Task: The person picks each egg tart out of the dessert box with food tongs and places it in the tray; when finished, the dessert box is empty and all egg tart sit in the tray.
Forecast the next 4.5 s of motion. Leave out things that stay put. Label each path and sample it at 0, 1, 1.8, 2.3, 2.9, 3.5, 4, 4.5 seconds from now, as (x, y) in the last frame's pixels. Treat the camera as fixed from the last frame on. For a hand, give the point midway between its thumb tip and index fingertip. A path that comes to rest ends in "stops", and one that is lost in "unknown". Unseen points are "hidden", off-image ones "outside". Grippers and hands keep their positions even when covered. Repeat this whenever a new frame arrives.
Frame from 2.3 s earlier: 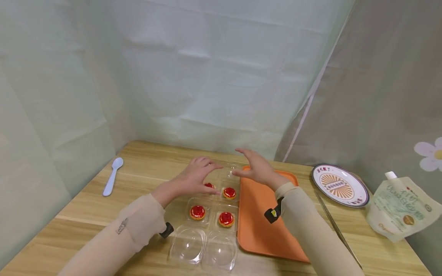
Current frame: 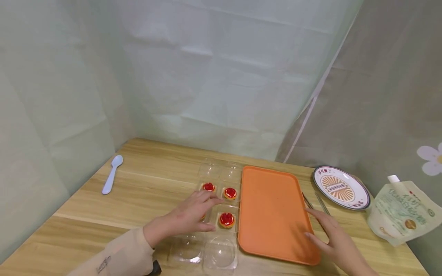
metal food tongs: (319, 209) (323, 218) (325, 219) (325, 218) (334, 215) (330, 212) (318, 211) (303, 216)
right hand: (298, 222) (320, 220) (326, 230) (326, 230) (335, 226) (335, 223) (324, 222) (312, 225)

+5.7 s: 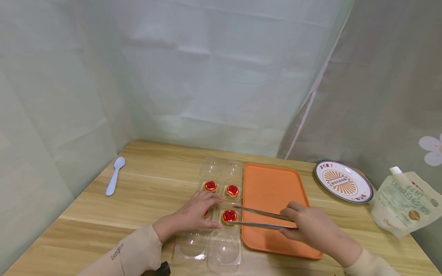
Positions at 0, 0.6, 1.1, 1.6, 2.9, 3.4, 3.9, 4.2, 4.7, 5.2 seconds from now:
metal food tongs: (268, 220) (266, 219) (265, 218) (262, 217) (277, 214) (291, 218) (302, 225) (308, 229) (312, 232) (313, 231)
red-topped egg tart: (229, 217) (229, 217) (229, 217) (229, 217) (242, 204) (256, 205) (269, 210) (274, 215) (277, 219) (276, 220)
right hand: (274, 225) (268, 224) (268, 222) (266, 222) (283, 222) (298, 230) (310, 236) (316, 240) (320, 246) (321, 244)

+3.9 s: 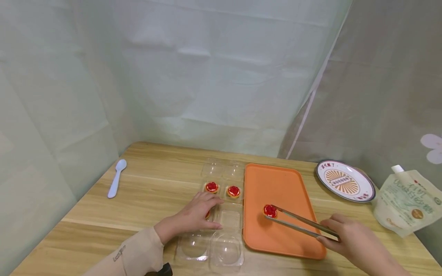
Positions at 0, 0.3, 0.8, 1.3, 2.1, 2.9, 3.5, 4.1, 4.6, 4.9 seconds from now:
metal food tongs: (304, 225) (310, 229) (314, 233) (315, 231) (304, 219) (274, 213) (244, 215) (236, 215) stops
red-topped egg tart: (270, 211) (275, 215) (278, 219) stops
red-topped egg tart: (207, 215) (207, 215) (207, 215) (207, 215) (207, 215) (207, 215) (207, 215) (207, 215) (196, 215) (197, 215)
left hand: (215, 215) (215, 215) (215, 215) (215, 215) (209, 210) (194, 210) stops
right hand: (312, 236) (318, 240) (322, 246) (323, 245) (312, 230) (280, 223) (250, 221) (240, 219) stops

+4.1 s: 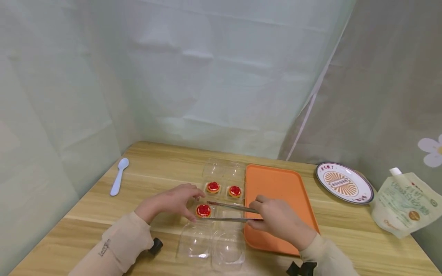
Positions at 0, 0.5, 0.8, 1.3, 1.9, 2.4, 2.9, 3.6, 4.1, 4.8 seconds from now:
metal food tongs: (238, 214) (235, 213) (235, 213) (239, 211) (252, 207) (270, 210) (281, 214) (291, 226) (292, 229) (294, 229)
red-topped egg tart: (203, 210) (203, 211) (203, 212) (206, 206) (218, 200) (235, 200) (246, 202) (258, 213) (258, 218) (257, 219)
right hand: (241, 218) (238, 219) (238, 218) (242, 216) (258, 215) (275, 219) (287, 223) (298, 235) (298, 239) (301, 239)

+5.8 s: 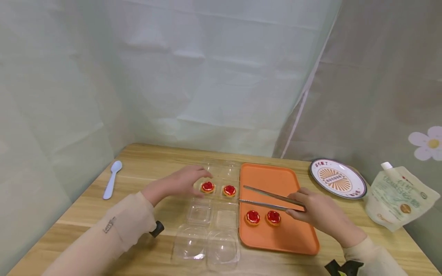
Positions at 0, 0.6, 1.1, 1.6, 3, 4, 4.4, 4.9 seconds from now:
metal food tongs: (276, 201) (267, 193) (261, 191) (258, 191) (265, 191) (288, 198) (295, 203) (297, 208)
red-topped egg tart: (229, 191) (229, 191) (229, 191) (229, 191) (235, 188) (258, 192) (265, 198) (268, 201)
left hand: (201, 187) (218, 186) (220, 189) stops
right hand: (281, 208) (271, 198) (265, 196) (259, 195) (269, 197) (293, 206) (300, 212) (302, 215)

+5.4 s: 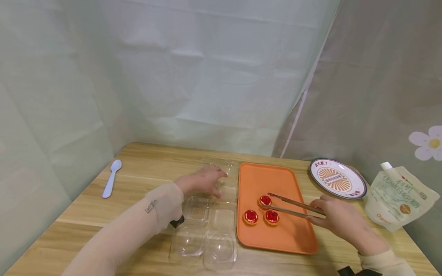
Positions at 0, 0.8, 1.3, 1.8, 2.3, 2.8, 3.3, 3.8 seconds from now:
metal food tongs: (296, 208) (286, 196) (265, 187) (247, 186) (234, 186) stops
left hand: (217, 187) (200, 178) (194, 182) stops
right hand: (302, 217) (292, 204) (270, 195) (250, 192) (237, 191) (232, 190) (231, 190) (235, 190)

